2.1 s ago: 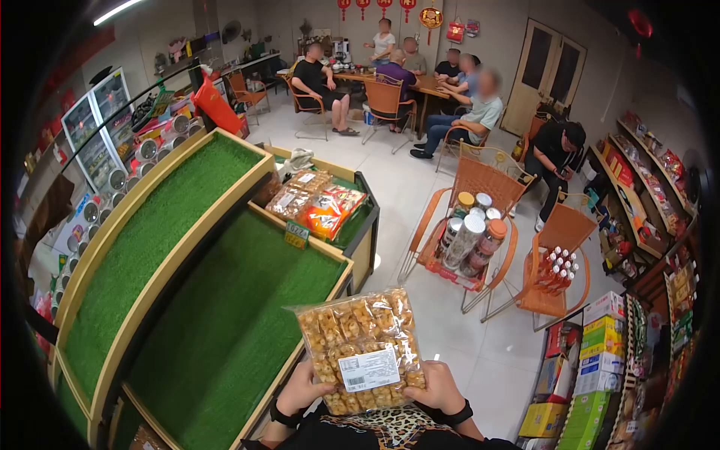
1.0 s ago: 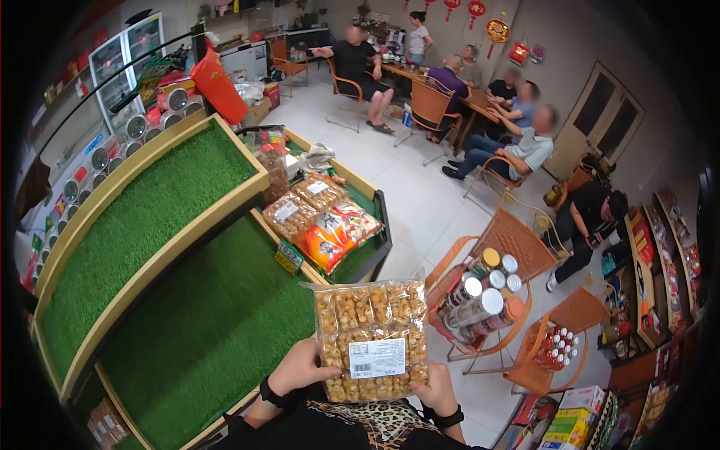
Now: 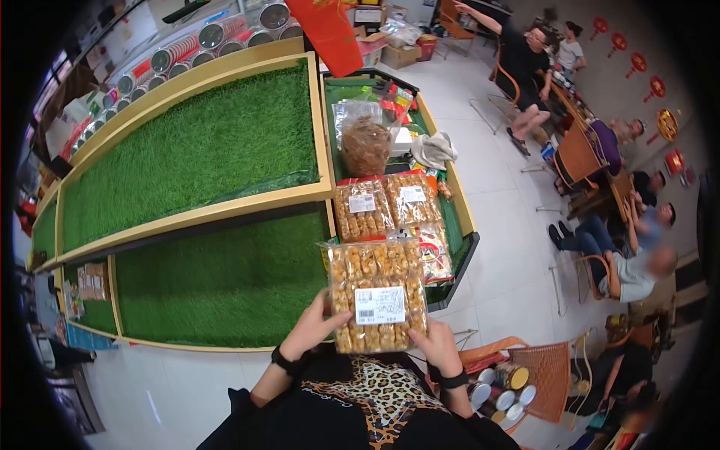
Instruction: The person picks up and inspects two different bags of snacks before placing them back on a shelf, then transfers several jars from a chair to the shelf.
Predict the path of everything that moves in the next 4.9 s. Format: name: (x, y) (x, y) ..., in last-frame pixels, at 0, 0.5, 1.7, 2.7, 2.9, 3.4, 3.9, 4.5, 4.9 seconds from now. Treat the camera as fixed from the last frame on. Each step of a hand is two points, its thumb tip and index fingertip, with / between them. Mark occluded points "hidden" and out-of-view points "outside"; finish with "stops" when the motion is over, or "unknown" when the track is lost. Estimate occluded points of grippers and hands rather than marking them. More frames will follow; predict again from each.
clear pack of golden pastries with white label: (378, 295) (389, 279) (364, 201) (364, 201) hidden hidden hidden hidden hidden
left hand: (349, 314)/(337, 293) (379, 286)/(371, 286) (258, 407)/(258, 398) outside outside (166, 445)/(165, 443) (137, 426)/(135, 422) unknown
right hand: (405, 336)/(411, 323) (418, 289)/(417, 291) (358, 247)/(367, 227) (210, 418)/(202, 410) (187, 409)/(180, 402) (148, 381)/(147, 376) (130, 386)/(132, 382) (109, 395)/(111, 394) (94, 379)/(96, 376)

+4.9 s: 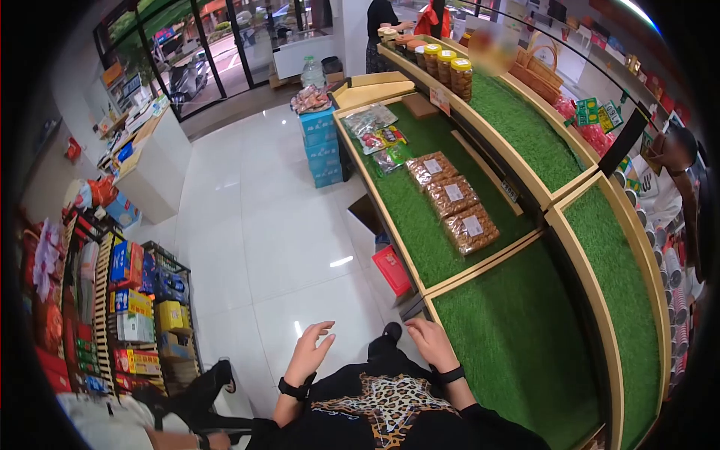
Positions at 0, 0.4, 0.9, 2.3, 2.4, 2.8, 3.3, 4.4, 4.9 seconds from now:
clear pack of golden pastries with white label: (471, 228) (471, 228) (471, 228) (471, 228) (467, 229) (460, 232) (470, 203) (511, 341) outside
left hand: (334, 338)/(333, 325) (380, 270)/(379, 258) (436, 253)/(436, 245) (454, 222)/(450, 222) (447, 227)/(444, 232) (439, 228)/(432, 234) (436, 200)/(443, 203) (465, 311)/(485, 310) outside
right hand: (410, 330)/(411, 325) (456, 272)/(457, 272) (485, 282)/(484, 284) (462, 248)/(464, 260) (468, 252)/(466, 262) (470, 242)/(461, 254) (464, 239)/(471, 245) (464, 370)/(484, 375) outside

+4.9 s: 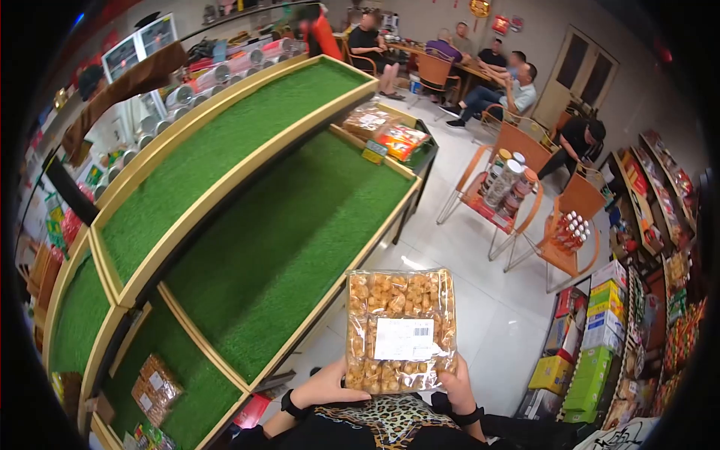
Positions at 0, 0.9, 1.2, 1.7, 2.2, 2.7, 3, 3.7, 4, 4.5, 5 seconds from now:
clear pack of golden pastries with white label: (401, 331) (466, 192) (469, 171) (489, 140) (461, 112) (432, 100) (417, 106) (378, 108) (377, 114) (384, 104) (384, 104)
left hand: (369, 396)/(368, 353) (429, 228)/(430, 210) (441, 204)/(439, 191) (473, 171)/(464, 161) (453, 127)/(442, 126) (429, 116)/(417, 120) (419, 121)/(413, 129) (392, 116)/(383, 113) (396, 112)/(389, 115) (418, 153)/(411, 158) (466, 204)/(459, 211)
right hand: (439, 374)/(435, 346) (470, 244)/(479, 228) (482, 207)/(485, 200) (510, 162)/(503, 160) (482, 133)/(475, 132) (453, 113)/(447, 114) (438, 113)/(434, 115) (392, 112)/(391, 116) (391, 111)/(391, 116) (400, 124)/(392, 117) (421, 158)/(414, 157)

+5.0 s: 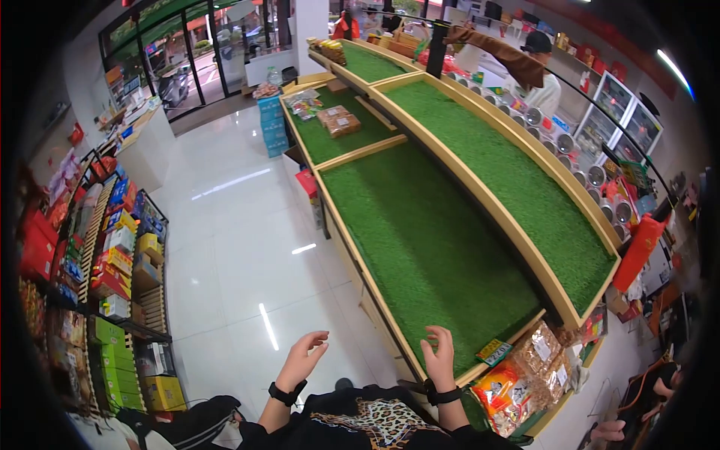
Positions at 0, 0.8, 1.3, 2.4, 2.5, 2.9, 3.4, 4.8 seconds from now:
left hand: (325, 346)/(326, 334) (289, 246)/(290, 239) (287, 210)/(288, 207) (241, 145)/(243, 143) (243, 134)/(245, 133) (259, 112)/(260, 111) (286, 99)/(290, 100) (327, 125)/(330, 122)
right hand: (426, 342)/(430, 330) (375, 232)/(375, 225) (326, 196)/(325, 192) (274, 133)/(275, 131) (276, 127)/(277, 124) (284, 105)/(285, 103) (304, 104)/(307, 105) (329, 130)/(338, 140)

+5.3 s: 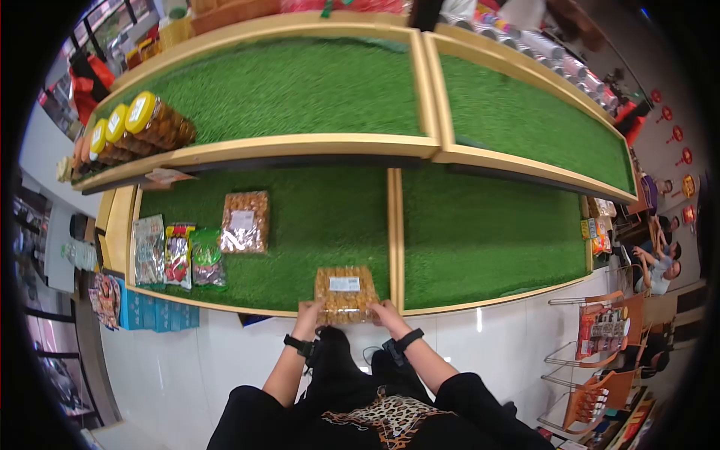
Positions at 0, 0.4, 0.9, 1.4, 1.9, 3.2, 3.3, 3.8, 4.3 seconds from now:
clear pack of golden pastries with white label: (345, 295) (491, 345) (574, 375) (621, 330) (620, 313) (650, 272) (649, 265) (635, 243) (620, 218)
left hand: (320, 298)/(318, 304) (477, 365)/(462, 340) (568, 381)/(577, 351) (610, 326)/(610, 309) (614, 316)/(606, 305) (645, 279)/(641, 267) (645, 272)/(640, 261) (637, 255)/(628, 245) (624, 228)/(616, 226)
right hand: (367, 303)/(369, 309) (506, 371)/(500, 370) (549, 405)/(551, 398) (611, 359)/(612, 357) (617, 340)/(615, 338) (651, 295)/(648, 292) (652, 287)/(650, 284) (640, 263)/(638, 257) (627, 229)/(621, 226)

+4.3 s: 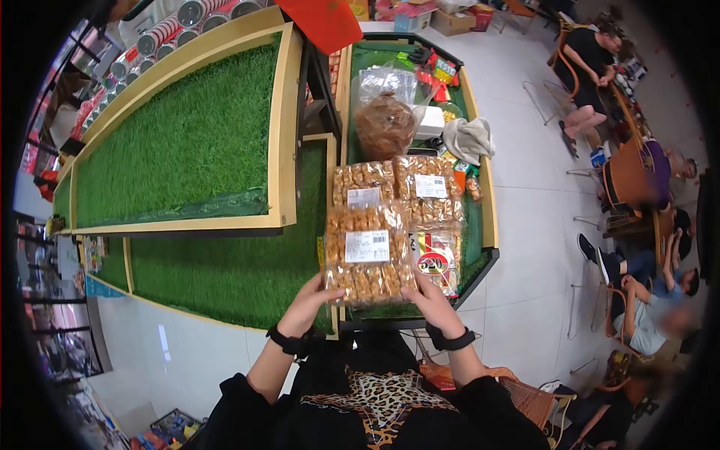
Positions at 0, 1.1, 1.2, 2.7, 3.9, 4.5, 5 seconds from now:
clear pack of golden pastries with white label: (369, 253) (358, 195) (358, 195) hidden hidden hidden hidden
left hand: (343, 290)/(341, 273) (327, 260)/(328, 252) (315, 306)/(318, 295) (163, 415)/(161, 410) (119, 386)/(117, 382) (111, 372)/(110, 369) (90, 336)/(90, 334)
right hand: (403, 290)/(407, 271) (389, 235)/(407, 218) (393, 269)/(412, 248) (156, 355)/(150, 339) (113, 349)/(109, 341) (99, 314)/(98, 308) (82, 289)/(82, 286)

